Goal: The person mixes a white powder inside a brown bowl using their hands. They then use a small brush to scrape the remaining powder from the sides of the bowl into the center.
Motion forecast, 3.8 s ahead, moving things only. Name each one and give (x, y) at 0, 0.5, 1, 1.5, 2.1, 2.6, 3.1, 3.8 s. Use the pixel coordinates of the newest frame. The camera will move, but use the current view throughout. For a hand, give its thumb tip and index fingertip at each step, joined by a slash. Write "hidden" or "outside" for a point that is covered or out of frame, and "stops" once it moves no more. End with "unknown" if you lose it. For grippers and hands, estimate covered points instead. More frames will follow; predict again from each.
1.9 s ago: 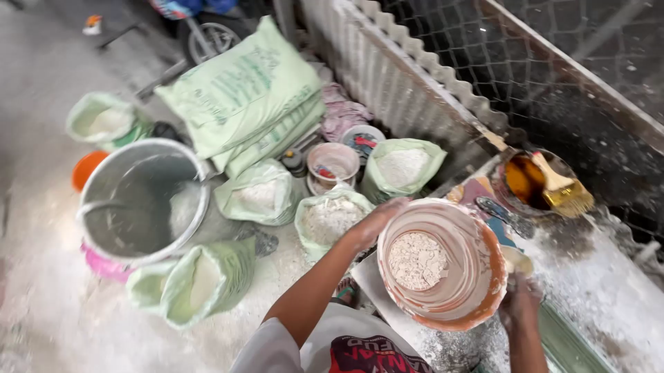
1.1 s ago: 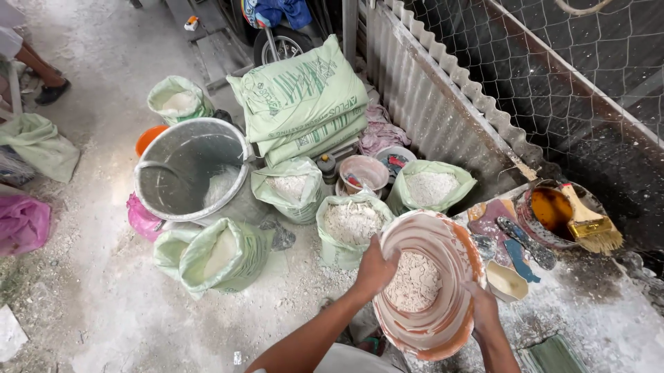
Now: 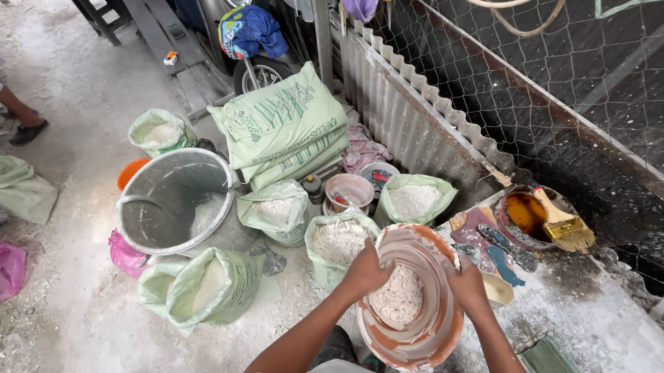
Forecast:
left hand: (393, 262)/(370, 242) (376, 277)/(377, 252) (364, 268)/(350, 257) (398, 257)/(375, 239) (359, 269)/(355, 253) (373, 224)/(373, 226) (397, 276)/(394, 247) (360, 270)/(348, 254)
right hand: (442, 260)/(453, 254) (449, 255)/(456, 256) (462, 284)/(475, 267) (448, 292)/(454, 269) (447, 263)/(455, 245) (447, 304)/(455, 284) (443, 276)/(451, 253) (449, 278)/(468, 253)

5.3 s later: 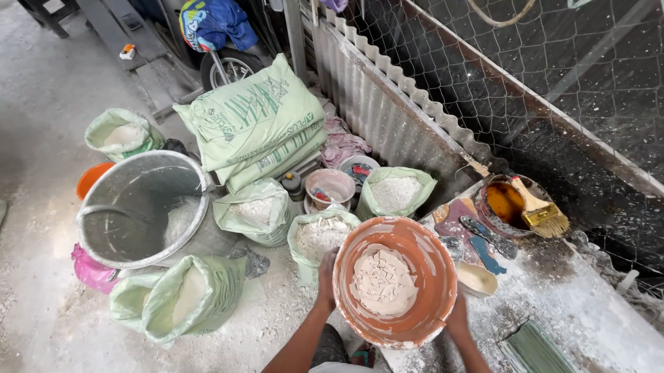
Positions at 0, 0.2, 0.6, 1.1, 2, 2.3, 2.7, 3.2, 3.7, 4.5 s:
brown plastic bowl: (394, 282) (405, 274) (418, 264) (406, 249) (421, 298) (430, 313) (426, 319) (427, 281) (426, 283) (425, 292)
small purple-handled scraper: (451, 247) (451, 247) (451, 247) (451, 247) (451, 247) (451, 247) (455, 243) (446, 237) (450, 275) (445, 322)
left hand: (329, 254)/(340, 246) (353, 258)/(357, 246) (357, 243)/(366, 233) (353, 245)/(369, 234) (412, 243)/(406, 237) (428, 231)/(425, 220) (445, 249)/(453, 243) (426, 248)/(427, 242) (442, 280)/(435, 286) (436, 326)/(452, 325)
right hand: (435, 294)/(441, 280) (425, 314)/(428, 299) (430, 313)/(425, 297) (480, 254)/(450, 242) (465, 314)/(477, 292) (473, 348)/(487, 338) (494, 339)/(491, 331) (481, 309)/(492, 303) (498, 304)/(486, 289) (500, 307)/(485, 291)

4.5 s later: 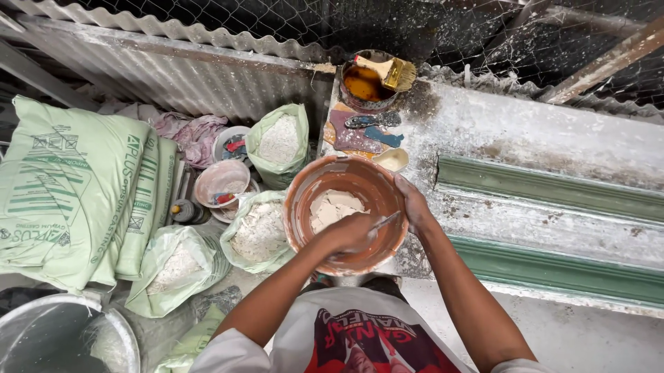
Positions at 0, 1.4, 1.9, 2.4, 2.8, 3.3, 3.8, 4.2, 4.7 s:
brown plastic bowl: (347, 214) (346, 224) (347, 226) (348, 228) (349, 227) (345, 230) (354, 240) (341, 232) (343, 235)
small purple-handled scraper: (376, 227) (360, 234) (351, 196) (373, 218) (380, 223) (367, 214) (351, 213) (365, 220) (359, 203)
left hand: (373, 233)/(382, 219) (374, 217)/(378, 209) (365, 217)/(372, 208) (377, 210)/(386, 206) (374, 230)/(383, 225) (365, 215)/(379, 201) (354, 211)/(348, 193) (361, 218)/(367, 204) (356, 210)/(358, 202)
right hand: (398, 175)/(382, 172) (389, 173)/(375, 176) (396, 182)/(381, 179) (393, 180)/(377, 180) (399, 181)/(381, 182) (397, 189)/(381, 184) (392, 186)/(381, 186) (390, 188)/(376, 186) (395, 195)/(379, 186)

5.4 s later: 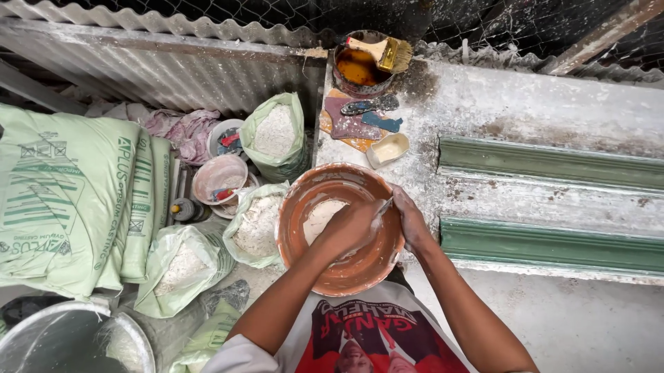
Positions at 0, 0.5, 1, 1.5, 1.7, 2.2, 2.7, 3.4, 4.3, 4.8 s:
brown plastic bowl: (340, 230) (348, 240) (339, 233) (336, 234) (336, 234) (335, 231) (326, 218) (338, 224) stops
small purple-handled scraper: (377, 218) (368, 219) (357, 207) (350, 199) (371, 217) (334, 192) (325, 183) (362, 194) (346, 224) (339, 193)
left hand: (375, 223)/(380, 211) (363, 221)/(370, 206) (357, 203)/(360, 196) (348, 201)/(350, 191) (363, 225)/(373, 210) (331, 197)/(331, 188) (327, 188)/(320, 170) (362, 187)/(361, 181) (354, 199)/(348, 190) (342, 189)/(338, 181)
right hand: (397, 190)/(381, 184) (388, 181)/(375, 189) (379, 178)/(371, 179) (372, 178)/(365, 181) (372, 176)/(365, 179) (380, 178)/(368, 179) (377, 174)/(365, 174) (360, 155)/(352, 170) (355, 161)/(349, 163) (357, 160)/(344, 167)

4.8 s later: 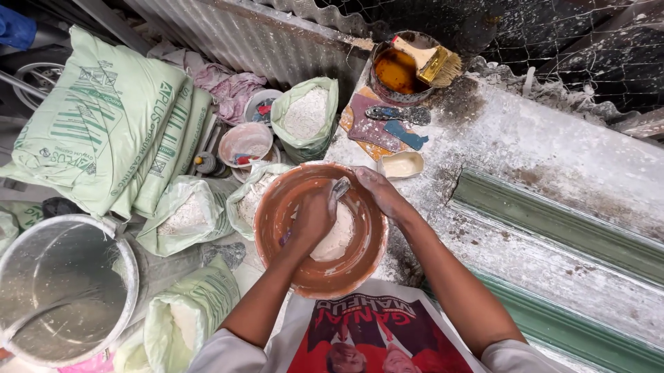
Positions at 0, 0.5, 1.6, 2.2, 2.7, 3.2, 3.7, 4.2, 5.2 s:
brown plastic bowl: (321, 229) (319, 229) (325, 229) (340, 220) (343, 208) (342, 212) (333, 216) (321, 221) (321, 213)
small purple-handled scraper: (330, 199) (329, 199) (347, 208) (341, 228) (354, 219) (361, 201) (371, 217) (357, 231) (327, 260)
left hand: (333, 196)/(333, 187) (326, 200)/(328, 182) (354, 225)/(365, 220) (372, 224)/(379, 220) (354, 186)/(356, 176) (342, 169)/(349, 173) (376, 182)/(377, 180) (359, 210)/(356, 195) (351, 219)/(348, 219)
right hand: (359, 171)/(348, 173) (357, 171)/(347, 172) (353, 165)/(345, 173) (354, 157)/(344, 161) (349, 147)/(341, 148) (353, 152)/(345, 153) (326, 164)/(324, 165) (290, 181)/(289, 184) (302, 161)/(302, 165)

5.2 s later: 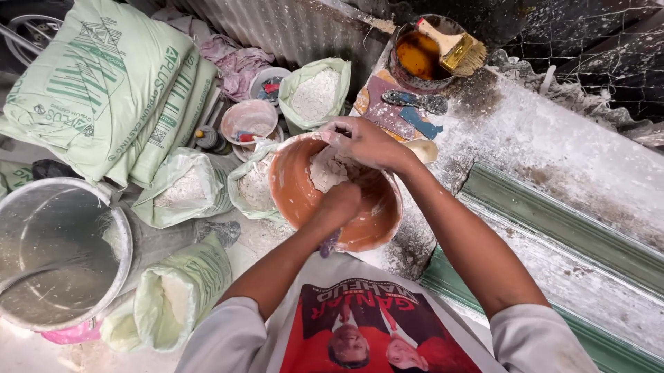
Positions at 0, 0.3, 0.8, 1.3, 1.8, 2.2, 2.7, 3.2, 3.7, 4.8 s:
brown plastic bowl: (335, 192) (341, 192) (336, 187) (332, 187) (334, 189) (336, 184) (337, 192) (333, 187) (328, 192) (341, 210)
small purple-handled scraper: (331, 241) (339, 255) (360, 236) (331, 247) hidden hidden hidden hidden hidden hidden
left hand: (358, 203)/(355, 202) (361, 208)/(358, 213) (367, 208)/(364, 207) (360, 215)/(361, 196) (348, 189)/(345, 184) (354, 187)/(354, 190) (341, 186)/(343, 189) (341, 185)/(338, 186) (347, 180)/(341, 171) (366, 202)/(365, 196)
right hand: (322, 135)/(320, 140) (331, 136)/(328, 140) (331, 126)/(331, 131) (329, 127)/(327, 129) (324, 132)/(327, 137) (325, 126)/(326, 132) (324, 136)/(324, 138) (323, 130)/(327, 134) (324, 142)/(327, 141) (338, 159)/(342, 160)

